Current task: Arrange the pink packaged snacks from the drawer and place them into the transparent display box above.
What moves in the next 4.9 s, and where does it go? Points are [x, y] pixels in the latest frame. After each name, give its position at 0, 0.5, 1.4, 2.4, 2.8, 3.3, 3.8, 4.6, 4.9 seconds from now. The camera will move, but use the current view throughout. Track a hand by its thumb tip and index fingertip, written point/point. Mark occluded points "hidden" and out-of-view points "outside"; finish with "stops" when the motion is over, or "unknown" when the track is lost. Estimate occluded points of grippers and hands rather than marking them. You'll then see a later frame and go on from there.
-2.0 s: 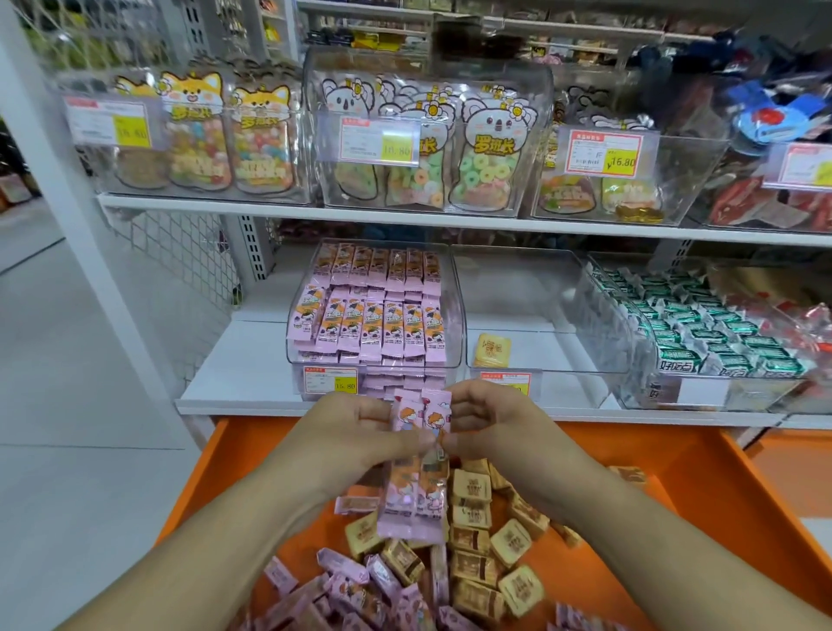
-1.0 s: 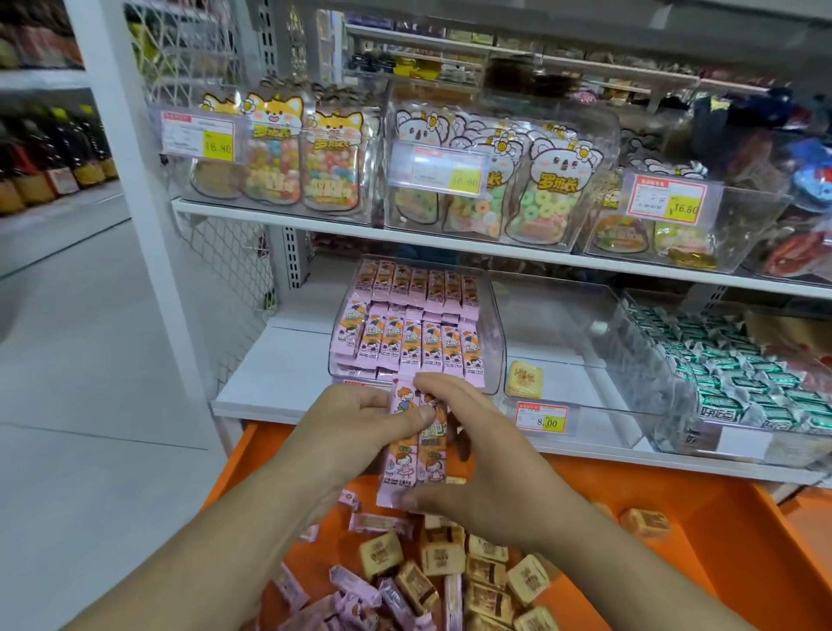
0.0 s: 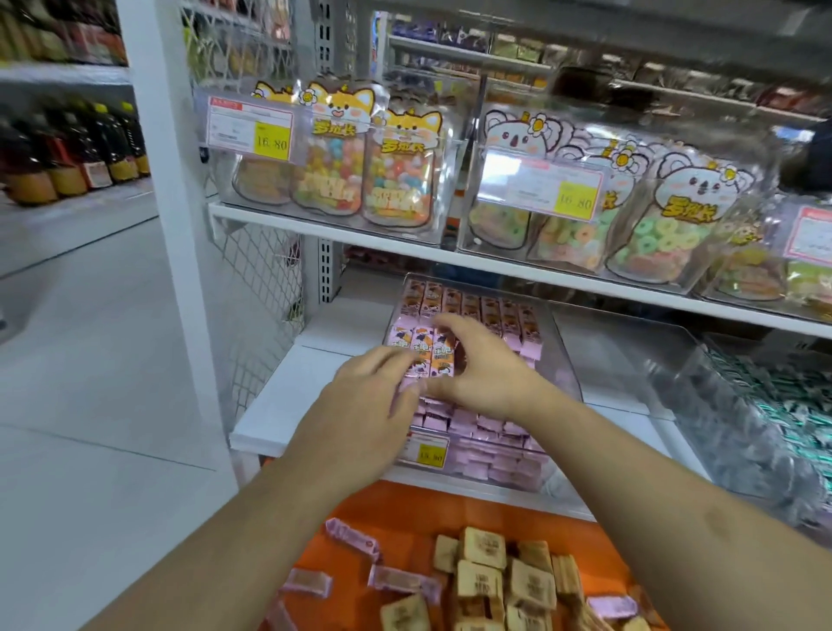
pair of pink snack packets: hidden hidden hidden [453, 570] [521, 540] [511, 503] [503, 483] [499, 400] [476, 380]
left hand: [418, 376]/[420, 342] [412, 398]/[415, 350] [342, 610]/[337, 568] [460, 546]/[469, 573] [579, 614]/[574, 532] [587, 542]/[568, 494] [565, 521]/[565, 490] [491, 390]/[487, 375] [473, 383]/[476, 355]
right hand: [414, 385]/[434, 315] [442, 413]/[478, 326] [381, 590]/[386, 562] [501, 554]/[484, 563] [608, 585]/[563, 543] [584, 513]/[588, 475] [568, 583]/[578, 426] [505, 452]/[518, 366] [476, 410]/[486, 343]

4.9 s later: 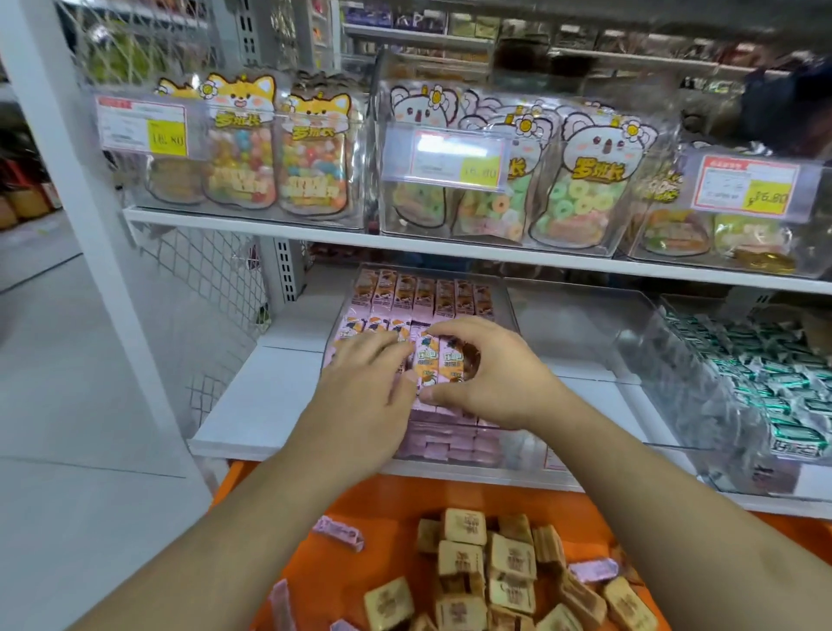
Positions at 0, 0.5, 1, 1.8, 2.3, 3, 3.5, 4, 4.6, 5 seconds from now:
pair of pink snack packets: [437, 363] [433, 358] [431, 356] [423, 348] stops
pair of pink snack packets: hidden hidden hidden hidden hidden hidden [589, 558] [543, 485] [526, 461] [561, 491]
left hand: [410, 365]/[416, 337] [414, 379]/[421, 339] [429, 401]/[433, 348] outside outside outside [572, 585]/[571, 513] [520, 487]/[532, 474] [506, 470]/[485, 417] [557, 527]/[548, 474]
right hand: [419, 392]/[430, 324] [436, 373]/[443, 332] [455, 411]/[450, 344] [629, 624]/[615, 583] [598, 593]/[578, 563] [605, 594]/[632, 601] [621, 562]/[613, 533] [579, 489]/[572, 465] [601, 508]/[568, 462] [574, 464]/[581, 441]

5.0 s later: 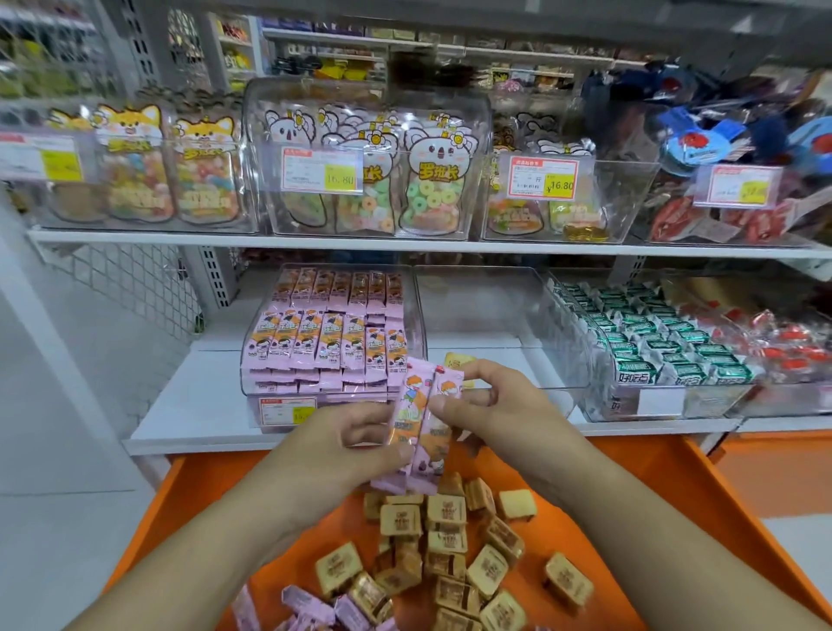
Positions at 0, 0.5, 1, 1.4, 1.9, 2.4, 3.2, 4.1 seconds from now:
pair of pink snack packets: [421, 423] [412, 396] [402, 379] [390, 336] [384, 340] [383, 340] stops
left hand: [415, 448]/[413, 413] [423, 432]/[398, 382] [397, 426]/[381, 346] [387, 360]/[370, 311] [384, 365]/[379, 323] [376, 366]/[373, 309] [401, 475]/[406, 435] outside/[384, 605]
right hand: [429, 401]/[443, 386] [404, 392]/[426, 363] [411, 406]/[418, 363] [393, 352]/[404, 322] [390, 355]/[398, 323] [396, 349]/[396, 313] [425, 437]/[412, 405] outside/[386, 626]

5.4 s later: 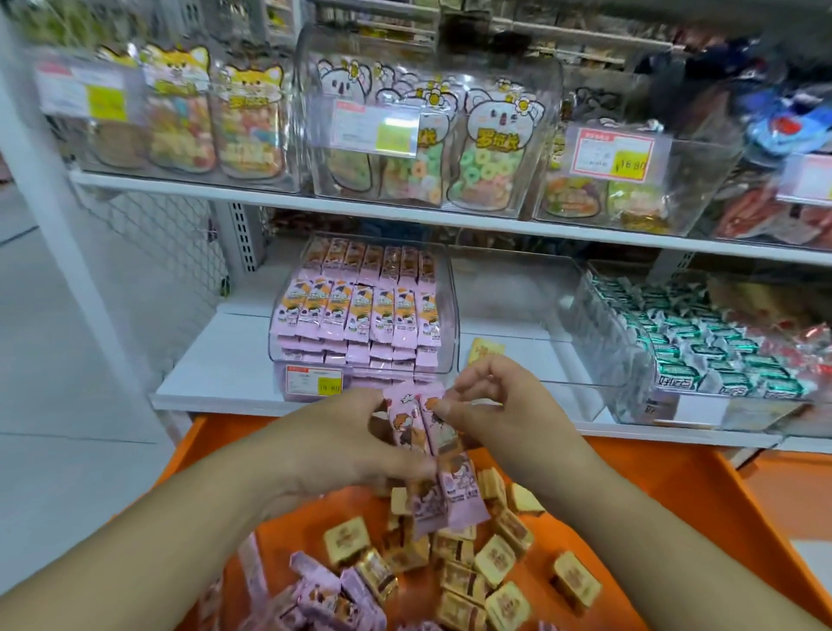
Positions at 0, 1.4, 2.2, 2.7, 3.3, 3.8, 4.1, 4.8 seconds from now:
pair of pink snack packets: [434, 455] [377, 353] [327, 249] stops
left hand: [438, 465]/[430, 430] [364, 374]/[357, 307] [312, 259]/[311, 241] [307, 254]/[314, 224] [309, 294]/[321, 259] [314, 535]/[330, 504] [298, 578]/[315, 545] [294, 562]/[307, 543]
right hand: [434, 401]/[455, 391] [380, 404]/[390, 346] [331, 256]/[340, 266] [323, 252]/[331, 234] [351, 305]/[349, 267] [387, 524]/[379, 491] [354, 591]/[351, 548] [343, 597]/[348, 572]

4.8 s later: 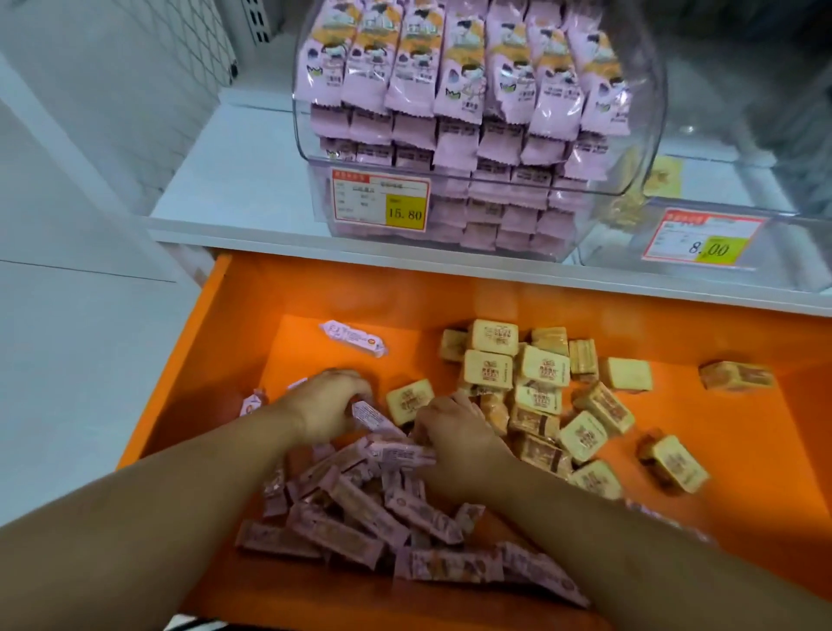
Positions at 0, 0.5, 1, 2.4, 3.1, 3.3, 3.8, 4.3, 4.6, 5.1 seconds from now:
pair of pink snack packets: hidden [443, 342] [561, 247] [597, 150] outside outside outside outside stops
left hand: [357, 422]/[370, 404] [418, 352]/[423, 327] [705, 125]/[628, 224] [680, 210]/outside outside outside outside outside outside [457, 432]/[467, 394]
right hand: [416, 465]/[419, 440] [516, 423]/[563, 361] [730, 238]/[751, 235] [684, 238]/[773, 44] outside outside outside outside outside [549, 424]/[537, 396]

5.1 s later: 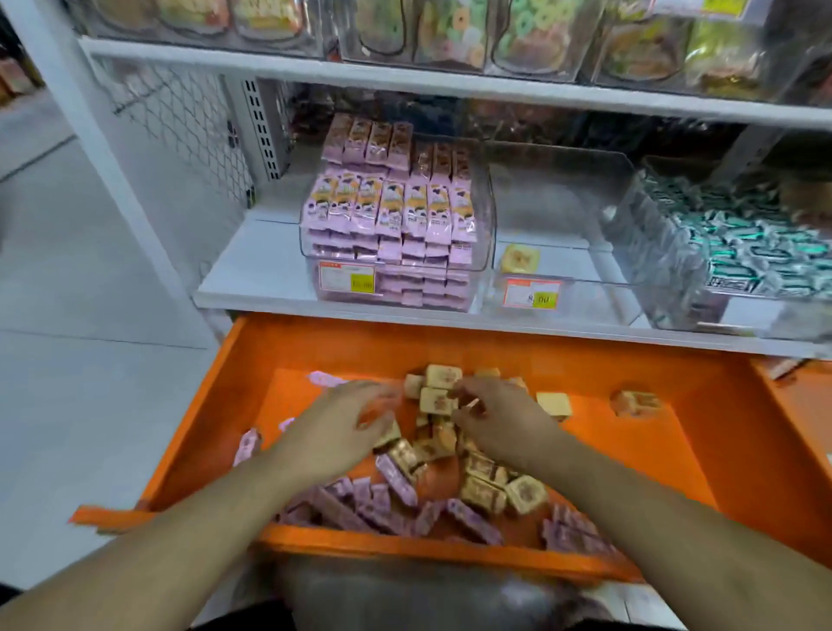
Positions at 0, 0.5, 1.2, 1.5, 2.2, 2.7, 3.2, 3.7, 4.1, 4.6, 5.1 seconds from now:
pair of pink snack packets: hidden hidden [419, 459] [458, 377] [466, 286] [457, 302] [438, 263] [433, 220] [434, 204] [439, 149] [437, 145]
left hand: [394, 413]/[402, 393] [379, 524]/[401, 487] [388, 465]/[389, 453] [424, 395]/[421, 393] [425, 273]/[411, 271] [466, 317]/[450, 274] [452, 264]/[450, 251] [460, 262]/[423, 182] [432, 240]/[432, 170] [426, 167]/[427, 144] [430, 161]/[432, 127]
right hand: [453, 408]/[449, 395] [440, 518]/[422, 495] [444, 486]/[441, 463] [509, 397]/[500, 363] [556, 290]/[555, 252] [486, 261]/[497, 242] [443, 319]/[458, 245] [452, 271]/[453, 210] [450, 241]/[456, 187] [446, 170]/[448, 139] [438, 160]/[442, 132]

